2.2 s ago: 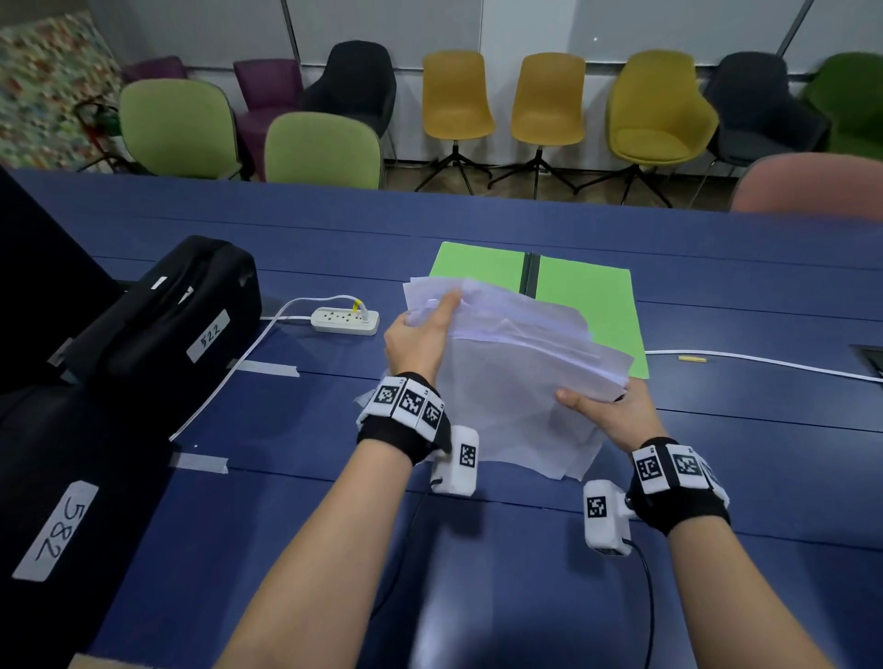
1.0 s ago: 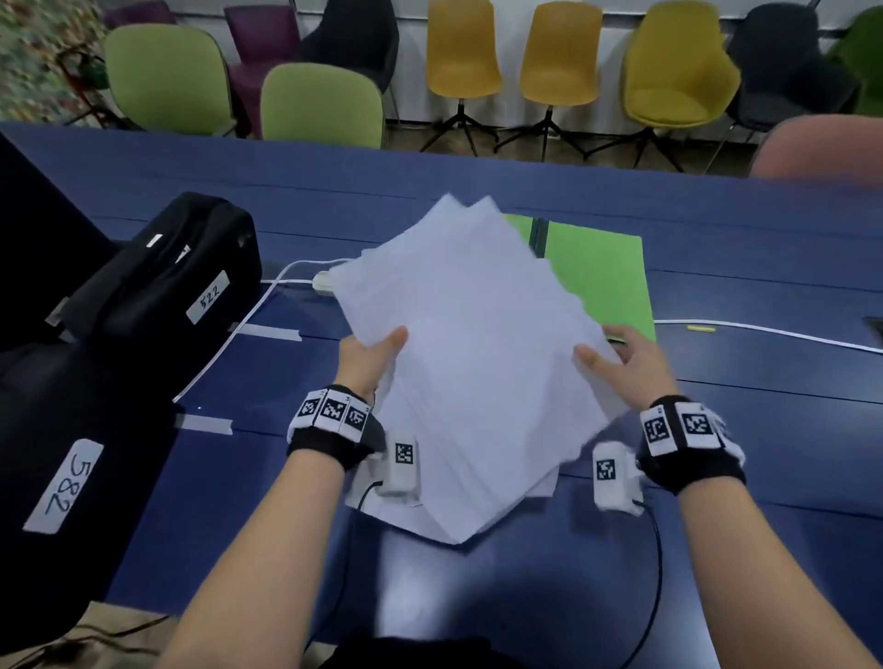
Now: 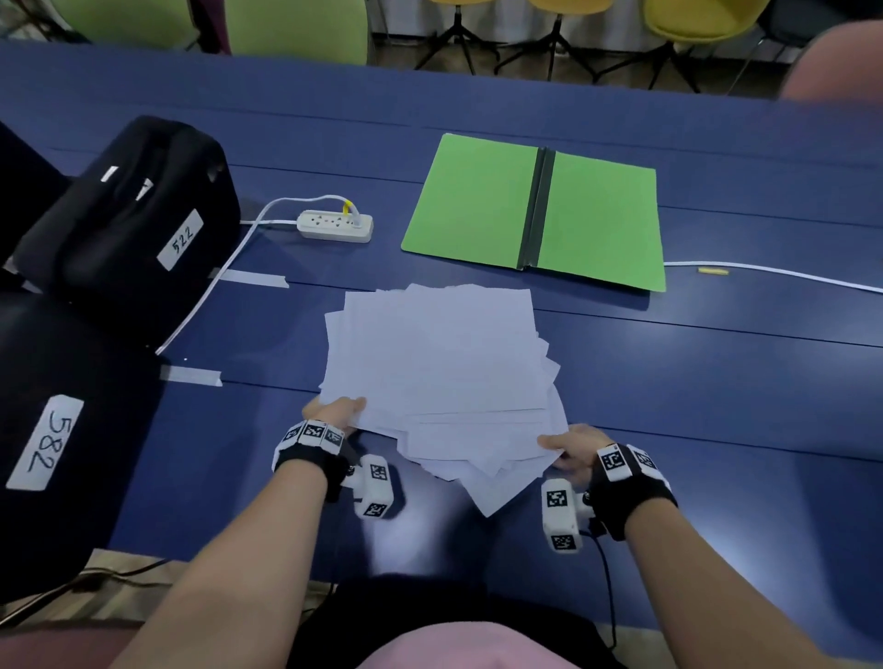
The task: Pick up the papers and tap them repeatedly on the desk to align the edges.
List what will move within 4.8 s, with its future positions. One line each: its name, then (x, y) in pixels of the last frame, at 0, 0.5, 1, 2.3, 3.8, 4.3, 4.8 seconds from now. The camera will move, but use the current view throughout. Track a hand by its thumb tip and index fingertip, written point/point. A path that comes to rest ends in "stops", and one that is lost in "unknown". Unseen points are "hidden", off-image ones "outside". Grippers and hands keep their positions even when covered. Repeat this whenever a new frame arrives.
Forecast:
stack of white papers: (444, 383) (461, 387) (465, 397) (491, 380) (480, 429) (466, 447) (526, 250)
left hand: (366, 404)/(357, 401) (354, 427)/(351, 405) (368, 430)/(344, 430) (371, 464)/(374, 458) (400, 426)/(396, 415) (394, 449)/(378, 442) (398, 310)/(395, 283)
right hand: (537, 447)/(541, 443) (569, 429)/(580, 430) (578, 428)/(594, 429) (598, 339)/(605, 336) (579, 435)/(603, 459) (548, 459)/(555, 451) (593, 320)/(608, 314)

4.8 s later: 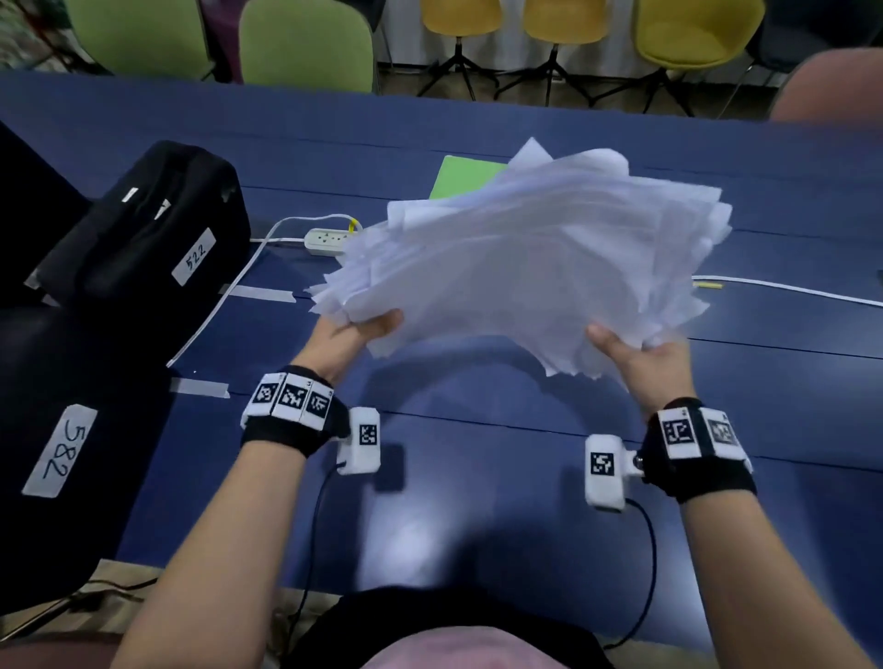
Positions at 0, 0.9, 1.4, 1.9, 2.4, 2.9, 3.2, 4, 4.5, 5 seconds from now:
stack of white papers: (524, 262) (503, 355) (494, 342) (490, 322) (495, 331) (497, 331) (493, 330) (523, 351) (518, 330) (500, 350)
left hand: (402, 320)/(400, 294) (408, 373)/(403, 345) (410, 343)/(390, 323) (404, 318)/(393, 307) (415, 300)/(398, 316) (381, 257)/(380, 281) (396, 262)/(385, 290) (473, 348)/(426, 283) (411, 300)/(407, 296) (403, 331)/(409, 320)
right hand: (590, 329)/(604, 323) (559, 388)/(575, 368) (560, 365)/(571, 349) (562, 347)/(570, 349) (566, 343)/(584, 326) (573, 321)/(591, 317) (560, 349)/(584, 321) (574, 362)/(577, 352) (588, 318)/(590, 324) (564, 337)/(576, 324)

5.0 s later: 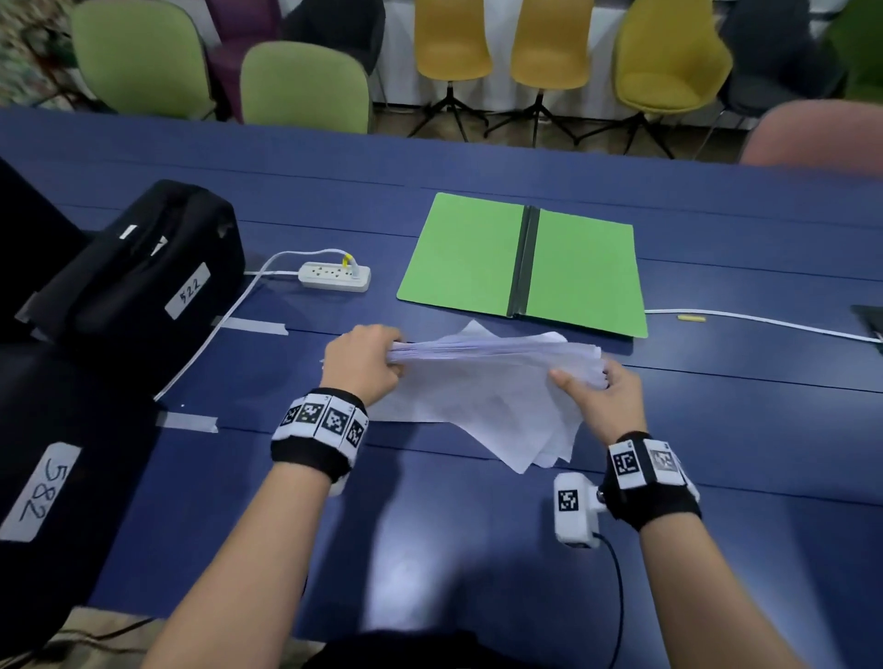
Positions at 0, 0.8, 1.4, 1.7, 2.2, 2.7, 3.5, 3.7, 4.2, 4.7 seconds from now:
stack of white papers: (490, 386) (481, 385) (477, 387) (465, 389) (475, 399) (463, 364) (554, 311) (528, 358) (500, 461) (511, 468)
left hand: (395, 367)/(400, 356) (405, 351)/(410, 350) (410, 349)/(412, 350) (396, 353)/(404, 353) (408, 349)/(418, 353) (404, 333)/(318, 266) (372, 317)/(377, 324) (375, 326)/(378, 336) (372, 362)/(378, 365) (473, 434)/(499, 436)
right hand: (552, 373)/(564, 361) (543, 343)/(548, 340) (483, 344)/(487, 323) (517, 307)/(510, 310) (477, 378)/(499, 333) (528, 363)/(534, 368) (595, 339)/(605, 341) (576, 378)/(573, 375) (545, 473)/(548, 500) (564, 454)/(556, 474)

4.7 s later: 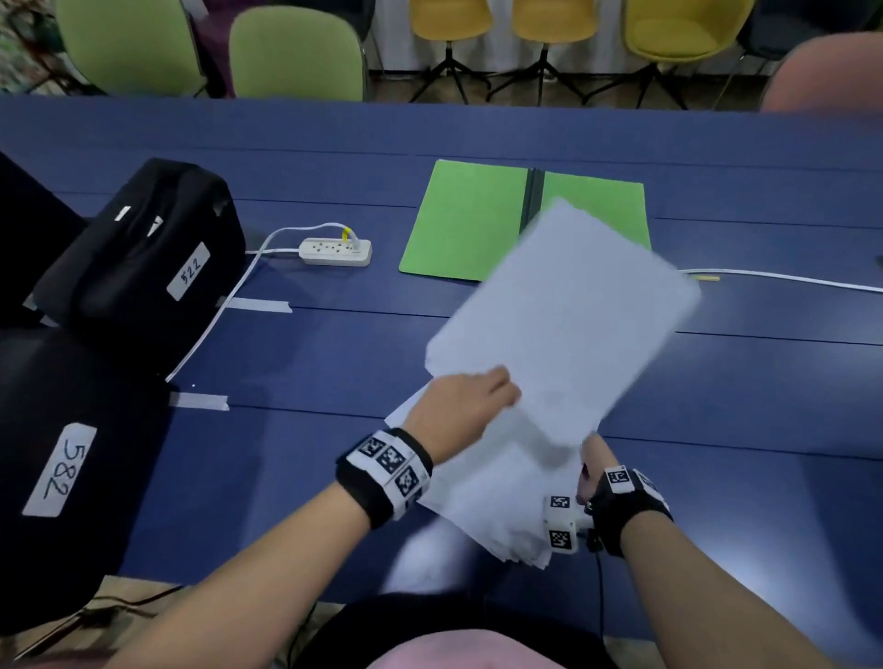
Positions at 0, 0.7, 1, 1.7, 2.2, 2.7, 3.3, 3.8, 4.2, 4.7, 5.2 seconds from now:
stack of white papers: (517, 435) (501, 425) (497, 429) (523, 220) (506, 305) (512, 304) (510, 309) (512, 307) (511, 255) (502, 305) (513, 271)
left hand: (476, 401)/(503, 402) (489, 510)/(484, 499) (415, 399)/(398, 385) (457, 273)/(452, 244) (485, 289)/(466, 272) (492, 261)/(443, 244) (446, 231)/(436, 262) (455, 235)/(444, 253) (456, 201)/(450, 220) (429, 238)/(421, 267) (447, 196)/(447, 214)
right hand: (572, 419)/(565, 440) (537, 432)/(547, 434) (540, 436)/(560, 431) (559, 274)/(572, 266) (538, 299)/(551, 290) (544, 271)/(555, 287) (591, 248)/(596, 263) (547, 309)/(571, 273) (553, 263)/(567, 257) (551, 279)/(563, 259) (575, 238)/(570, 254)

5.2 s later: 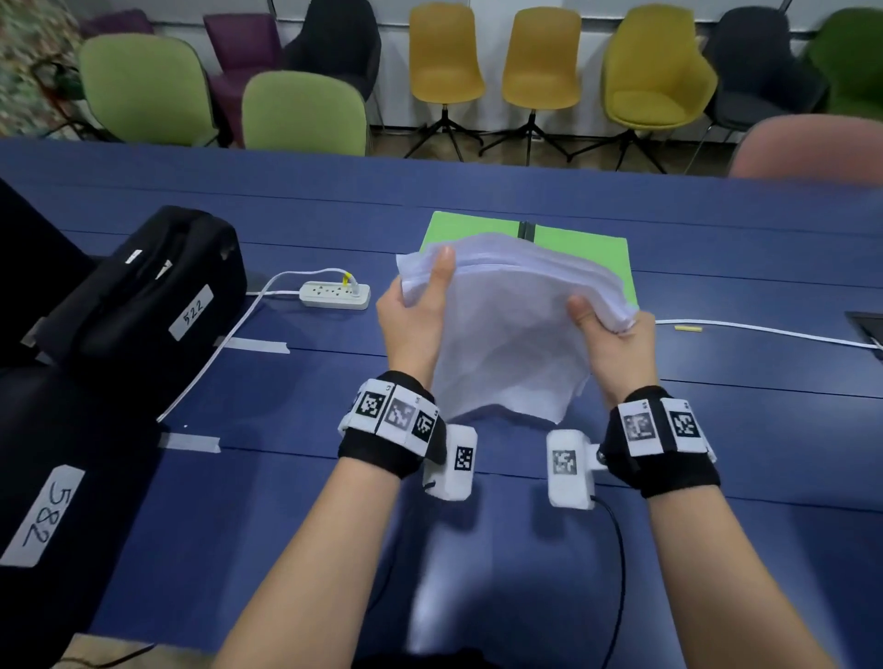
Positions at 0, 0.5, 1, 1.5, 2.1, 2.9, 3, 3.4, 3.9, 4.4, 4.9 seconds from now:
stack of white papers: (510, 324) (504, 370) (504, 366) (497, 366) (491, 367) (501, 294) (497, 338) (487, 395) (483, 402) (484, 408) (487, 412)
left hand: (450, 255)/(449, 270) (447, 286)/(435, 317) (451, 282)/(444, 291) (471, 292)/(463, 308) (452, 358)/(446, 345) (396, 307)/(395, 291) (418, 336)/(410, 320) (407, 342)/(405, 353) (388, 343)/(382, 366) (399, 340)/(386, 356) (401, 346)/(386, 367)
right hand: (567, 295)/(562, 309) (579, 308)/(563, 314) (585, 305)/(571, 296) (533, 342)/(547, 328) (551, 340)/(584, 365) (575, 333)/(577, 331) (556, 371)/(567, 357) (572, 367)/(563, 375) (585, 380)/(576, 391) (560, 384)/(565, 379) (575, 383)/(575, 390)

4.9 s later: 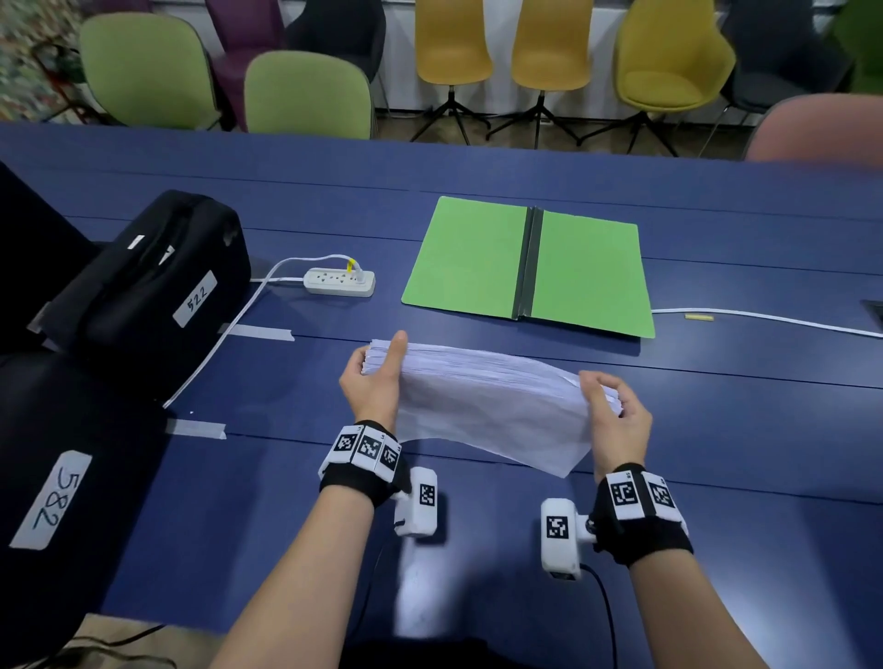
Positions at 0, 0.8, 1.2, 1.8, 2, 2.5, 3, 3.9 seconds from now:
stack of white papers: (493, 401) (488, 409) (484, 402) (482, 398) (481, 403) (495, 368) (494, 386) (492, 385)
left hand: (405, 334)/(390, 355) (400, 336)/(398, 349) (433, 341)/(398, 325) (400, 344)/(397, 348) (409, 333)/(406, 346) (419, 329)/(399, 324) (456, 363)/(450, 352) (436, 293)/(427, 332)
right hand: (583, 373)/(584, 379) (570, 384)/(572, 378) (548, 407)/(548, 367) (550, 391)/(555, 390) (558, 386)/(575, 398) (560, 335)/(552, 347) (551, 358)/(536, 367) (571, 304)/(549, 343)

